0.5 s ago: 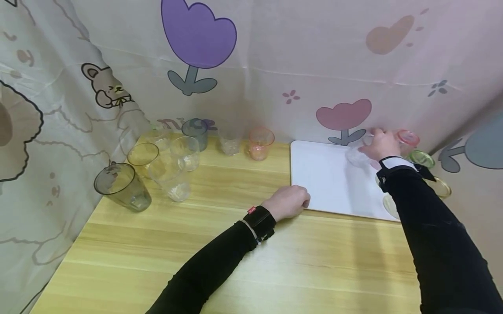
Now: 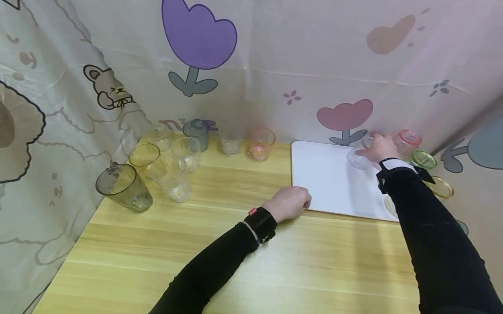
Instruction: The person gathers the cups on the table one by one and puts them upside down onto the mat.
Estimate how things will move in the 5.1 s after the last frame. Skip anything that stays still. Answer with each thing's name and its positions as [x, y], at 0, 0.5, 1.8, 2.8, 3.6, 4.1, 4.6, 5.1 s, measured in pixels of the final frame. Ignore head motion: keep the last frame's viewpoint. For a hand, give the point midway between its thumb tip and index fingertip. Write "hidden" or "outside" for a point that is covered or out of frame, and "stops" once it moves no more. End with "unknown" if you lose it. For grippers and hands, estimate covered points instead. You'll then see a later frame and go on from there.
small clear glass: [231, 140] [231, 140] [231, 140] [231, 140] [232, 139] [231, 138] [231, 140] [241, 144]
left hand: [310, 210] [309, 210] [285, 184] [232, 147] [234, 137] [233, 139] stops
right hand: [373, 143] [363, 130] [311, 196] [305, 208] stops

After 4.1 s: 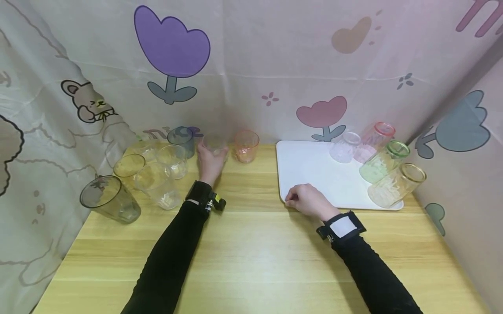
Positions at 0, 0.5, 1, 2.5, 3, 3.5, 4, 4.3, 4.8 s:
small clear glass: [215, 142] [214, 144] [223, 147] [275, 172] [282, 173] [306, 156] [331, 144] [339, 148] [342, 163]
left hand: [217, 143] [214, 142] [216, 144] [272, 164] [277, 168] [293, 181] [298, 204] stops
right hand: [291, 205] [291, 205] [291, 203] [279, 175] [285, 174] [313, 155] [338, 143] [346, 144] [351, 154]

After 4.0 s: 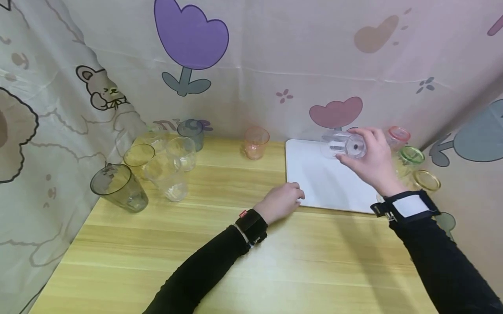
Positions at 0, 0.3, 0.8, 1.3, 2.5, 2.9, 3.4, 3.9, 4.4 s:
small clear glass: [345, 146] [352, 150] [354, 165] [357, 170] [364, 169] stops
left hand: [307, 204] [304, 206] [303, 205] [304, 205] [296, 197] [283, 172] [254, 142] [256, 141] [258, 141]
right hand: [352, 145] [360, 147] [364, 157] [369, 161] [326, 169] [303, 191] [296, 202] stops

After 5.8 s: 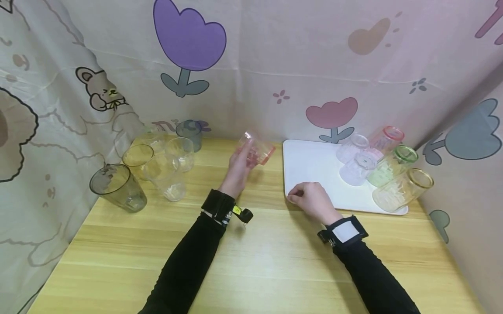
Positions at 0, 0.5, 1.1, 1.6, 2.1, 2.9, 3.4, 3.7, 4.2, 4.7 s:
small pink glass: [257, 149] [265, 153] [276, 163] [283, 165] [304, 159] [360, 167] [362, 177] [362, 184] [361, 191] [362, 192]
left hand: [257, 142] [259, 144] [274, 156] [280, 162] [293, 173] [302, 200] [298, 203] stops
right hand: [293, 199] [289, 170] [281, 168] [288, 168] [314, 163] [371, 168] [375, 172] [374, 177] [371, 183] [371, 184]

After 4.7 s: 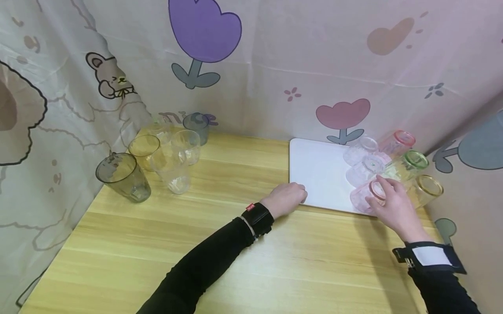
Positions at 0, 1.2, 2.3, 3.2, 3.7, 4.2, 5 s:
tall clear glass: [171, 170] [171, 170] [168, 167] [172, 172] [183, 170] [207, 171] [256, 187]
left hand: [304, 203] [243, 162] [171, 172] [172, 175] [176, 173] [199, 171] [248, 185]
right hand: [380, 188] [315, 189] [300, 200] [300, 201] [299, 187] [286, 178] [266, 193]

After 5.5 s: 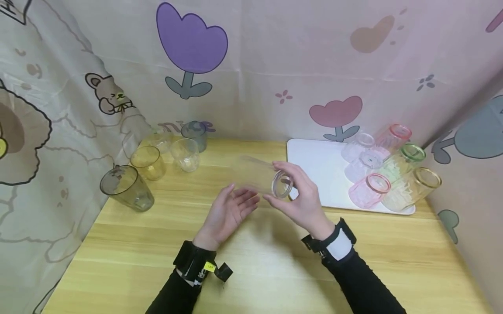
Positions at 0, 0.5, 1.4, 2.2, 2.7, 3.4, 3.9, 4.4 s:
tall clear glass: [263, 177] [301, 150] [327, 142] [334, 141] [333, 142] [337, 141] stops
left hand: [245, 187] [261, 191] [301, 203] [298, 201] [297, 201] [287, 186] [258, 177] [223, 181]
right hand: [275, 182] [314, 148] [338, 129] [346, 129] [344, 128] [344, 114] [319, 137] [297, 186]

